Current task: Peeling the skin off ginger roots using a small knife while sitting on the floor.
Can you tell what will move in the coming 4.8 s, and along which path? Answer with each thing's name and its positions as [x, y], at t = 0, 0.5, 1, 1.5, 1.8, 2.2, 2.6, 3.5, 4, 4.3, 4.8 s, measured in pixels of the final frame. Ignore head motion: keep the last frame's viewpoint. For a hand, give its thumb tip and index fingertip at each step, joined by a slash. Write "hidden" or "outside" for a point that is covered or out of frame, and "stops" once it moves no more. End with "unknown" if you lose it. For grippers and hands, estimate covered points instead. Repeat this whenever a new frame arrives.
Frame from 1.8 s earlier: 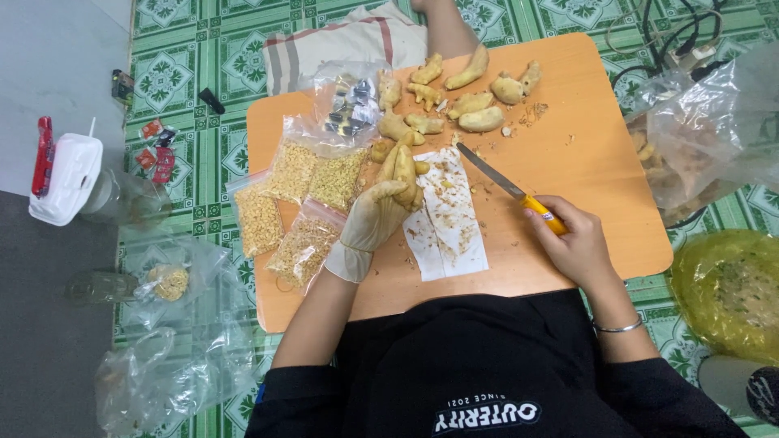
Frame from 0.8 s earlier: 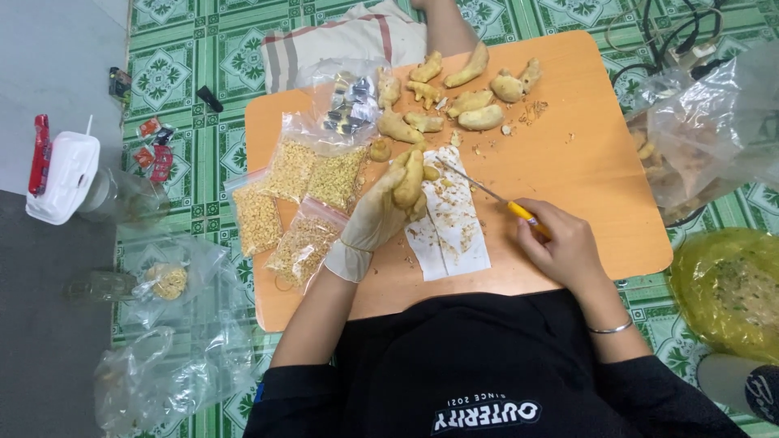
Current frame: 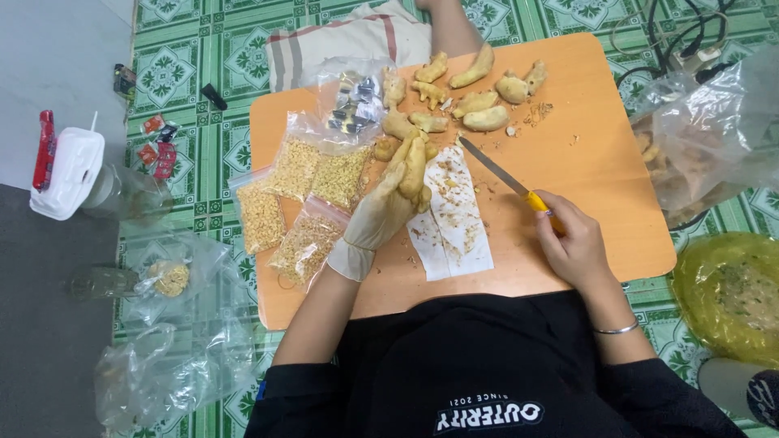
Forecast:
yellow-handled knife: [516, 186] [510, 190] [508, 192] [502, 198] [505, 198] [500, 206] [502, 205] [497, 202] [492, 207] stops
knobby ginger root: [415, 172] [415, 172] [416, 174] [417, 175] [417, 175] [416, 175] [417, 174] [426, 183] stops
left hand: [398, 162]/[409, 130] [393, 160]/[411, 133] [394, 162]/[414, 133] [396, 163]/[417, 133] [396, 162]/[417, 134] [397, 164]/[417, 134] [397, 163]/[417, 135] [412, 175]/[433, 144] [428, 201]/[434, 155] [442, 204]/[437, 155] [447, 196]/[441, 157]
right hand: [542, 213]/[532, 197] [542, 216]/[531, 199] [540, 221]/[529, 201] [538, 223]/[526, 208] [536, 221]/[526, 209] [530, 226]/[527, 225] [533, 226]/[534, 229] [520, 217]/[534, 222] [510, 225]/[514, 205] stops

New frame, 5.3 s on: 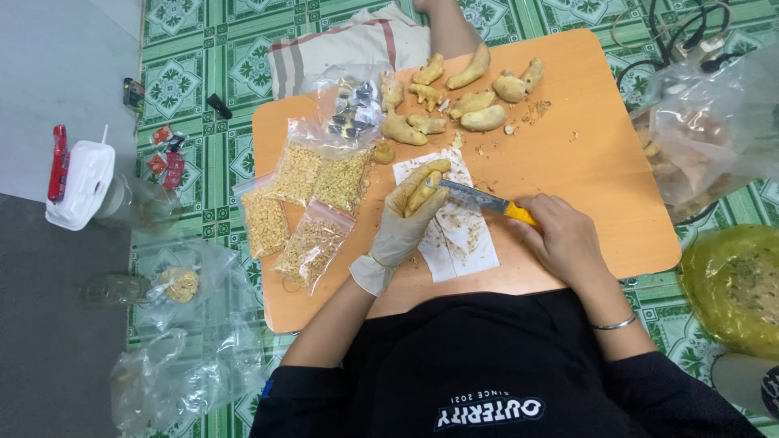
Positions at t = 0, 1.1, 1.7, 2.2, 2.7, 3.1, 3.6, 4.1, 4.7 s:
yellow-handled knife: [493, 203] [496, 201] [496, 198] [503, 194] [507, 192] [505, 190] [502, 189] [503, 190] [489, 205]
right hand: [510, 222]/[517, 205] [511, 220]/[520, 201] [515, 218]/[521, 200] [524, 209]/[526, 204] [528, 210]/[528, 204] [530, 210]/[522, 206] [530, 212]/[523, 204] [528, 210]/[524, 198] [517, 222]/[514, 207]

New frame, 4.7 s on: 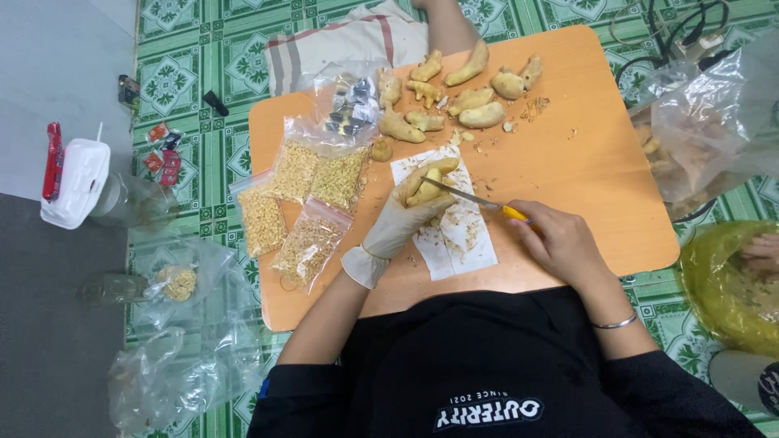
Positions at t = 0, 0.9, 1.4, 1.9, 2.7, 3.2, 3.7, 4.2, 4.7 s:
yellow-handled knife: [489, 203] [486, 208] [488, 206] [489, 206] [481, 212] [488, 204] [481, 205] [482, 204] [540, 173]
knobby ginger root: [427, 190] [420, 188] [429, 192] [437, 199] [432, 199] [434, 199] [404, 185] [429, 203] [428, 193]
left hand: [451, 201]/[445, 164] [450, 197]/[438, 161] [450, 207]/[444, 175] [449, 209]/[447, 177] [456, 212]/[452, 184] [463, 207]/[456, 176] [402, 160]/[413, 148] [436, 183]/[451, 176] [421, 185]/[441, 159]
right hand: [518, 220]/[515, 205] [508, 226]/[502, 205] [510, 224]/[504, 203] [511, 223]/[503, 205] [505, 229]/[496, 208] [511, 219]/[508, 200] [509, 218]/[506, 207] [510, 222]/[513, 208] [548, 206]/[551, 188]

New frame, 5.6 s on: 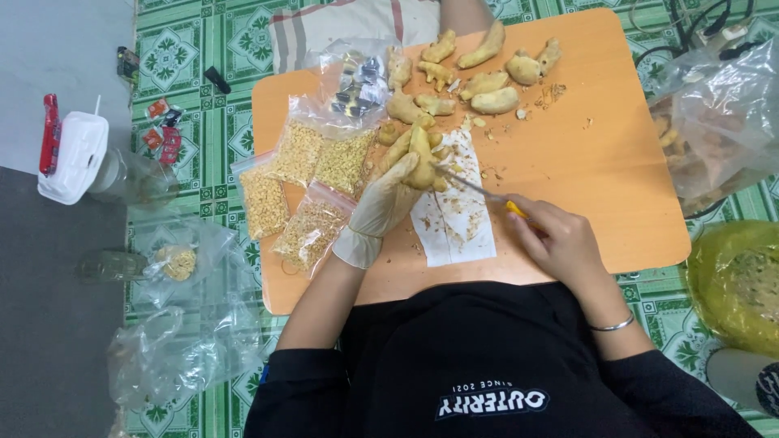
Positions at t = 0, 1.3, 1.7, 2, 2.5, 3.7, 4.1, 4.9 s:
yellow-handled knife: [493, 197] [483, 211] [494, 197] [488, 205] [489, 205] [486, 205] [487, 205] [490, 198]

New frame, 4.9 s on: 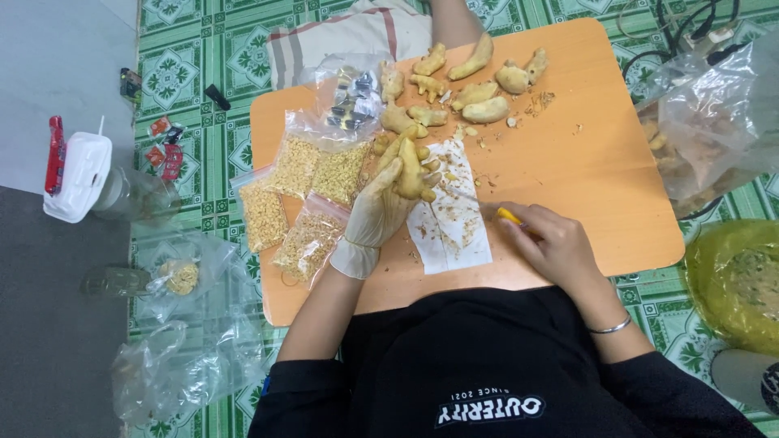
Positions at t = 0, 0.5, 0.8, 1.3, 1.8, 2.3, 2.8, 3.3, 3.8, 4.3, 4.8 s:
yellow-handled knife: [484, 204] [478, 220] [482, 212] [477, 221] [480, 215] [484, 211] [485, 210] [489, 202] [489, 204] [487, 205] [506, 190]
right hand: [505, 224]/[501, 208] [500, 231]/[496, 215] [505, 227]/[499, 212] [498, 231]/[496, 216] [500, 229]/[498, 213] [507, 226]/[502, 210] [507, 225]/[502, 208] [512, 221]/[506, 203] [512, 223]/[507, 205] [511, 223]/[506, 205] [523, 213]/[520, 199]

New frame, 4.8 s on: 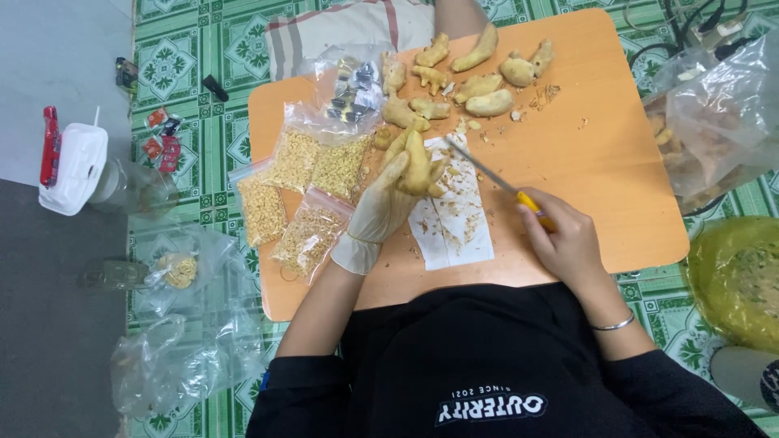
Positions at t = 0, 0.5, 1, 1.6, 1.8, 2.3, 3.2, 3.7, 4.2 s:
yellow-handled knife: [506, 186] [498, 165] [511, 163] [525, 156] [525, 155] [519, 162] [522, 161] [532, 156] [548, 152]
knobby ginger root: [419, 165] [440, 188] [459, 192] [468, 193] [469, 193] [470, 194] [472, 193] [475, 187] [486, 180]
left hand: [404, 153]/[414, 126] [433, 180]/[445, 147] [440, 191]/[440, 155] [459, 204]/[461, 177] [457, 198]/[454, 171] [465, 198]/[460, 176] [462, 195]/[463, 183] [445, 176]/[443, 169] [426, 173]/[432, 165]
right hand: [524, 209]/[520, 194] [481, 202]/[484, 193] [460, 223]/[492, 204] [467, 210]/[503, 202] [470, 208]/[505, 200] [468, 208]/[503, 201] [470, 205]/[502, 197] [476, 203]/[511, 193] [486, 196]/[523, 196]

